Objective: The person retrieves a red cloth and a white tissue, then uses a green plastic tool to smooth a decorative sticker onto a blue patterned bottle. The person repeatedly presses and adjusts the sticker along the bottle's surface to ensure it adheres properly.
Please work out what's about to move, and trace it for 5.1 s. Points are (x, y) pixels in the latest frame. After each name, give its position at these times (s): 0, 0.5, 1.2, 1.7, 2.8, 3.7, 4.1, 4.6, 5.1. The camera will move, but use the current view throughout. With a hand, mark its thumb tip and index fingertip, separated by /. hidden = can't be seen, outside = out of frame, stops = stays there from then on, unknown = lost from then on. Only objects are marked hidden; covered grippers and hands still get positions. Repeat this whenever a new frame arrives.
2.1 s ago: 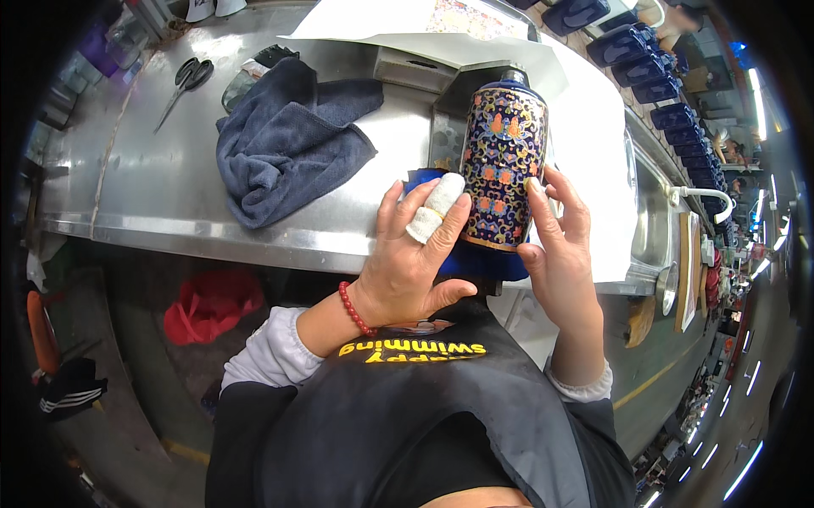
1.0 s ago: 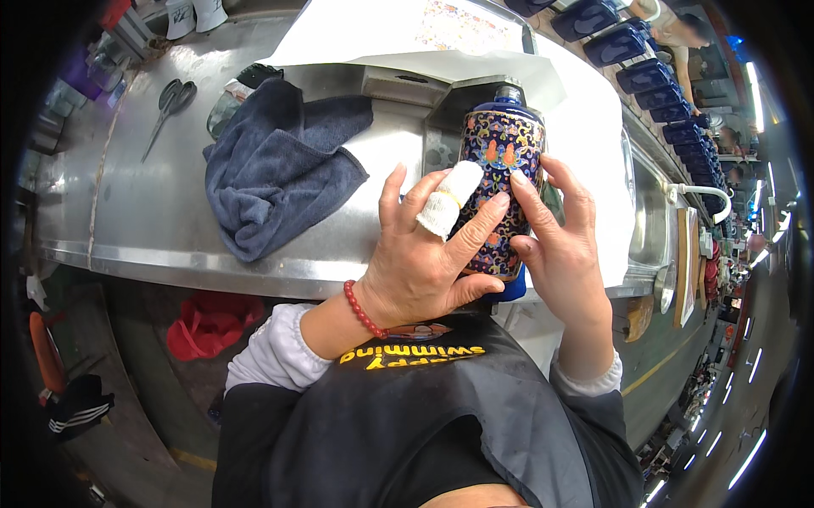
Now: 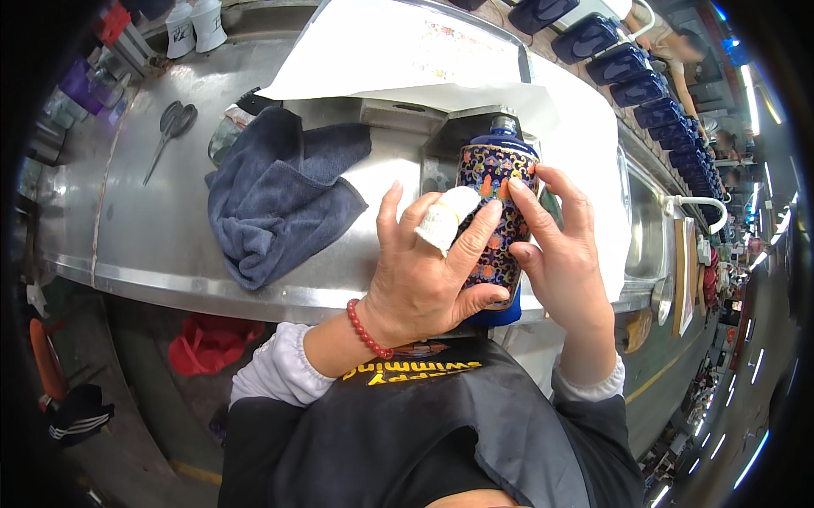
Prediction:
left hand: (509, 300)/(490, 203) (516, 270)/(481, 167) (518, 261)/(479, 157) (514, 265)/(482, 155) (512, 258)/(480, 144) (515, 243)/(485, 163) (491, 162)/(474, 152) (490, 178)/(487, 131) (485, 318)/(467, 193)
right hand: (510, 241)/(513, 183) (507, 224)/(513, 163) (501, 220)/(513, 157) (504, 215)/(514, 156) (523, 214)/(533, 157) (552, 202)/(531, 157) (539, 201)/(521, 162) (544, 202)/(526, 165) (545, 205)/(530, 167)

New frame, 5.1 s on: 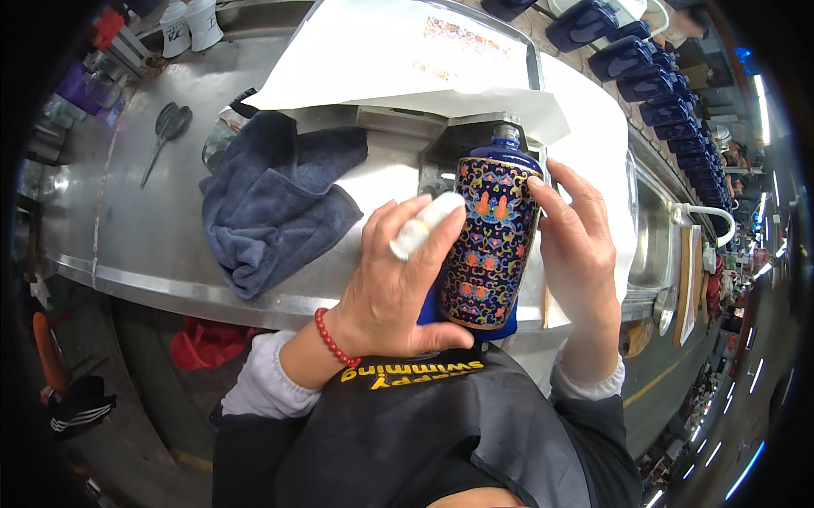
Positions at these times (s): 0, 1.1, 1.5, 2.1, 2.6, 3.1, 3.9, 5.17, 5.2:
green plastic scraper: hidden (570, 235) (502, 296) (480, 347) (537, 287) (523, 220) (561, 276) (540, 291) (544, 277)
left hand: (477, 337)/(463, 209) (479, 356)/(484, 258) (479, 355)/(462, 233) (464, 374)/(446, 247) (473, 374)/(460, 279) (466, 312)/(447, 231) (503, 358)/(515, 273) (477, 341)/(469, 256) (476, 336)/(472, 256)
right hand: (547, 219)/(532, 181) (552, 237)/(567, 200) (521, 290)/(505, 276) (507, 336)/(492, 330) (529, 290)/(536, 270) (524, 247)/(509, 234) (558, 267)/(560, 251) (521, 313)/(521, 305) (521, 304)/(524, 293)

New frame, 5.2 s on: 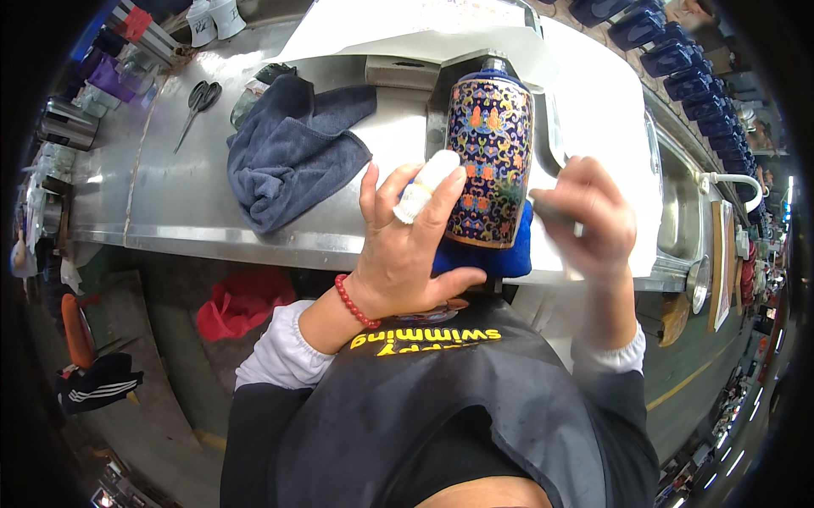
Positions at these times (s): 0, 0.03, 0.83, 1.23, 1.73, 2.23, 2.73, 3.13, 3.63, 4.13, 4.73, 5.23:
green plastic scraper: (541, 203) (543, 189) (519, 237) (552, 245) (543, 181) (529, 118) (537, 143) (562, 190) (531, 197) (531, 204) (555, 158) hidden
left hand: (485, 273)/(464, 171) (484, 269)/(466, 171) (481, 252)/(447, 154) (481, 254)/(441, 151) (498, 214)/(472, 110) (495, 176)/(465, 92) (503, 204)/(470, 92) (478, 250)/(454, 142) (472, 238)/(506, 195) (471, 254)/(485, 185) (511, 249)/(468, 112) (524, 249)/(482, 106)
right hand: (526, 236)/(518, 213) (526, 226)/(520, 200) (522, 270)/(519, 254) (542, 241)/(551, 213) (512, 184)/(524, 134) (535, 102)/(533, 92) (558, 123)/(551, 101) (564, 170)/(558, 144) (541, 182)/(537, 155) (536, 189)/(536, 162) (545, 178)/(552, 133) (508, 186)/(521, 125)

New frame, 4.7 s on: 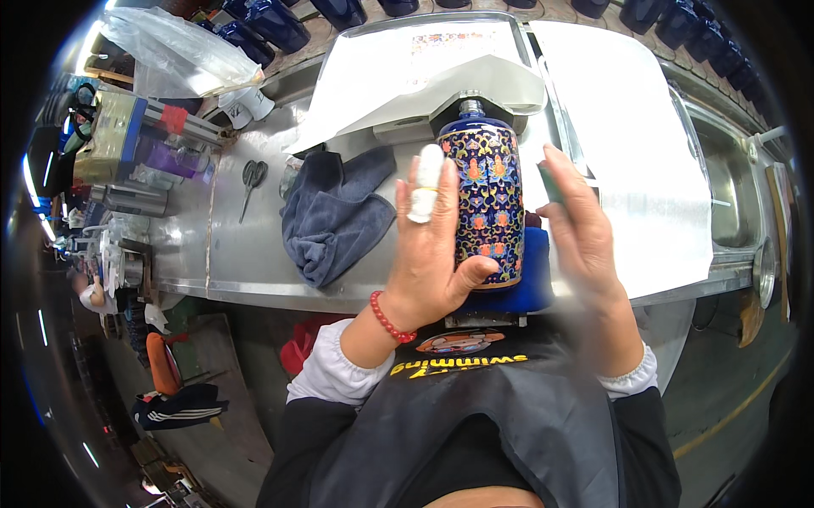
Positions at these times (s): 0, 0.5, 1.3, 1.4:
left hand: (510, 287)/(451, 162) (525, 285)/(460, 155) (533, 250)/(470, 129) (533, 250)/(471, 128)
right hand: (546, 207)/(542, 157) (504, 224)/(510, 158) (507, 188)/(501, 131) (506, 189)/(501, 131)

